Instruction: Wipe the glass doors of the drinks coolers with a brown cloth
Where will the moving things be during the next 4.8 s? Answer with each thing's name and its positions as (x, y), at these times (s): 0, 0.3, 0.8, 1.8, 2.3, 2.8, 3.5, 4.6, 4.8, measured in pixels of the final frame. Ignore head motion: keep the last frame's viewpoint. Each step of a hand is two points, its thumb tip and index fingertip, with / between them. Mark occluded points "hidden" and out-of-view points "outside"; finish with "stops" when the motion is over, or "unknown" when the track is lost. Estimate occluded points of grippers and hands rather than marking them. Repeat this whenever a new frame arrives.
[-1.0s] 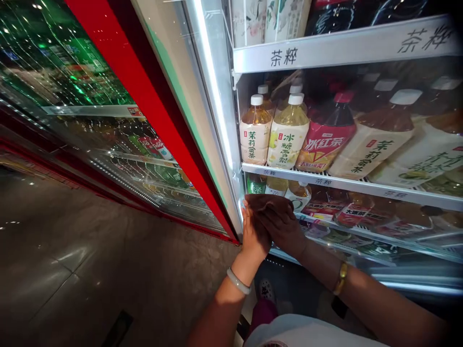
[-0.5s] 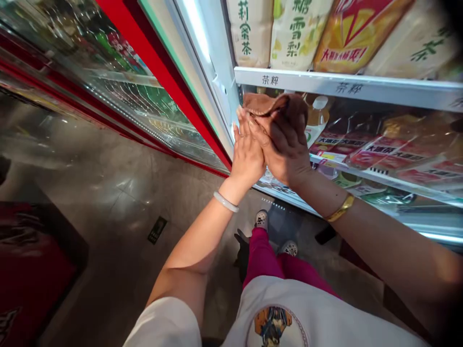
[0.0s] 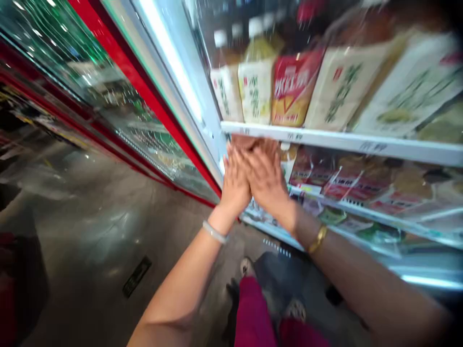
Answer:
brown cloth: (257, 149) (310, 145) (324, 168) (353, 199) (414, 198) (426, 198) (432, 218) outside outside
left hand: (251, 172)/(246, 146) (277, 173)/(272, 148) (298, 179)/(299, 166) (320, 194)/(328, 179) (367, 202)/(401, 187) (409, 209)/(445, 194) (442, 226)/outside outside outside
right hand: (255, 183)/(242, 164) (277, 171)/(274, 150) (297, 188)/(292, 174) (318, 197)/(324, 190) (368, 205)/(404, 183) (407, 232)/(453, 218) outside outside outside

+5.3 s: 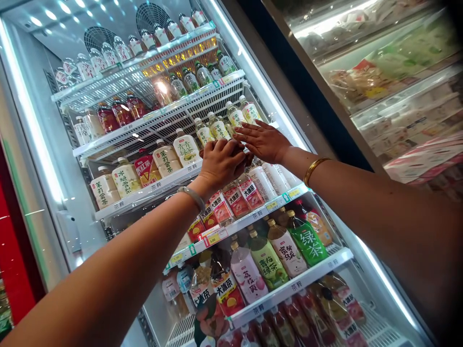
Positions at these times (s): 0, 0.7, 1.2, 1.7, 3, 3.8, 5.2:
brown cloth: (235, 154) (242, 132) (250, 139) (263, 142) (291, 171) (285, 168) (251, 177)
left hand: (242, 160)/(242, 156) (254, 137)/(253, 130) (261, 140)/(260, 134) (276, 153)/(279, 147) (307, 177)/(312, 171) (297, 174)/(298, 166) (263, 184)/(266, 177)
right hand: (245, 145)/(231, 135) (256, 130)/(249, 116) (260, 130)/(250, 115) (268, 131)/(256, 119) (276, 132)/(266, 119) (277, 132)/(266, 120) (279, 162)/(279, 143)

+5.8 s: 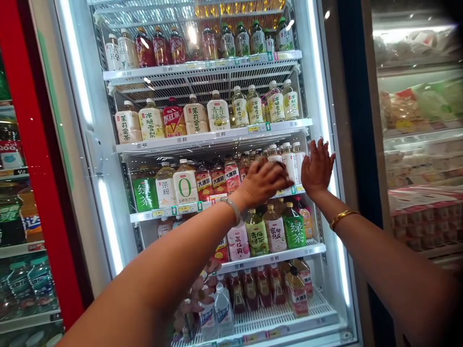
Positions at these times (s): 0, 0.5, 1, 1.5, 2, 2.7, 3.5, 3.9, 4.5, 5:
brown cloth: (275, 173) (272, 182) (273, 178) (271, 165) (257, 169) (232, 186) (197, 193) (194, 181) (194, 191) (180, 194)
left hand: (277, 183)/(284, 179) (272, 193)/(280, 189) (274, 189)/(281, 185) (274, 177)/(281, 165) (231, 187)/(217, 165) (206, 184)/(204, 163) (180, 193)/(179, 172) (179, 195)/(178, 174) (171, 199)/(172, 178) (158, 198)/(148, 178)
right hand: (305, 157)/(310, 140) (305, 158)/(311, 141) (288, 167)/(285, 149) (284, 167)/(279, 150) (240, 176)/(242, 160) (226, 190)/(221, 184) (190, 197)/(189, 188) (186, 188)/(186, 176) (181, 199)/(180, 191) (168, 204)/(168, 197)

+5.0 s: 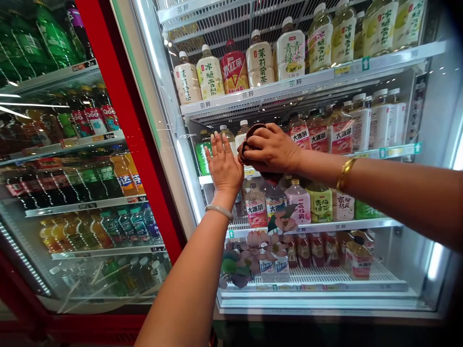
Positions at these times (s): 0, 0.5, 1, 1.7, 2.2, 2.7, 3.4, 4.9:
brown cloth: (260, 150) (250, 156) (240, 157) (238, 161) (231, 179) (235, 188) (299, 202) (338, 202)
left hand: (234, 156)/(225, 134) (227, 161)/(226, 139) (216, 161)/(210, 138) (211, 176)/(208, 156) (214, 189)/(208, 172) (231, 202)/(217, 188) (268, 204)/(260, 188) (305, 221)/(305, 202)
right hand: (250, 160)/(246, 154) (241, 164)/(237, 158) (229, 166)/(226, 161) (227, 168)/(226, 161) (221, 185)/(222, 178) (232, 195)/(230, 189) (297, 205)/(291, 198) (334, 210)/(333, 200)

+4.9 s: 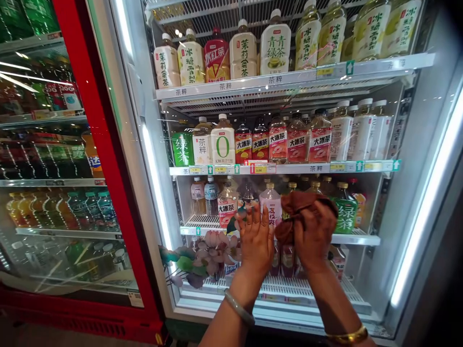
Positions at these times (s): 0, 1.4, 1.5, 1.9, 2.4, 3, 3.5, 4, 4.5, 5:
brown cloth: (300, 212) (294, 218) (291, 217) (309, 216) (306, 214) (344, 213) (335, 219) (336, 221) (342, 220) (361, 216)
left hand: (266, 228)/(264, 207) (277, 227)/(273, 205) (273, 224)/(269, 201) (279, 223)/(276, 201) (278, 225)/(280, 200) (290, 230)/(292, 204) (298, 232)/(299, 206) (308, 235)/(309, 209) (321, 235)/(322, 210) (336, 236)/(335, 210)
right hand: (296, 221)/(295, 210) (294, 233)/(288, 217) (295, 241)/(285, 220) (303, 225)/(308, 216) (304, 220)/(300, 210) (336, 220)/(342, 205) (329, 227)/(328, 212) (333, 229)/(331, 215) (338, 229)/(337, 216) (354, 224)/(360, 209)

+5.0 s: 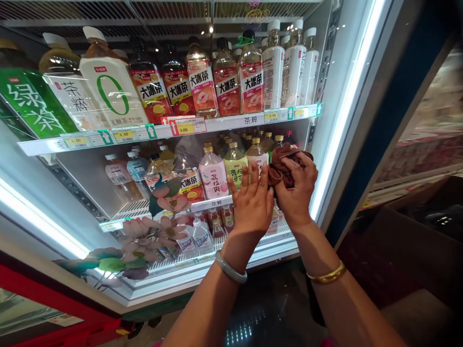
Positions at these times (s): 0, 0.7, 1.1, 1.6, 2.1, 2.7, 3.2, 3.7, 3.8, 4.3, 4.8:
brown cloth: (287, 165) (309, 174) (320, 170) (336, 163) (354, 168) (343, 175) (323, 195) (298, 193) (292, 192) (279, 198) (278, 197)
left hand: (268, 190)/(265, 164) (282, 189)/(281, 164) (292, 196)/(300, 172) (308, 185)/(320, 161) (339, 177)/(353, 159) (318, 194)/(333, 173) (283, 210)/(289, 187) (279, 208)/(283, 186) (277, 207)/(282, 186) (258, 211)/(264, 188) (254, 213)/(259, 189)
right hand: (282, 174)/(285, 158) (304, 180)/(313, 163) (312, 177)/(322, 160) (327, 170)/(337, 155) (344, 172)/(353, 160) (331, 180)/(339, 170) (315, 199)/(327, 181) (290, 202)/(294, 186) (288, 202)/(288, 188) (275, 203)/(278, 188) (276, 203)/(279, 187)

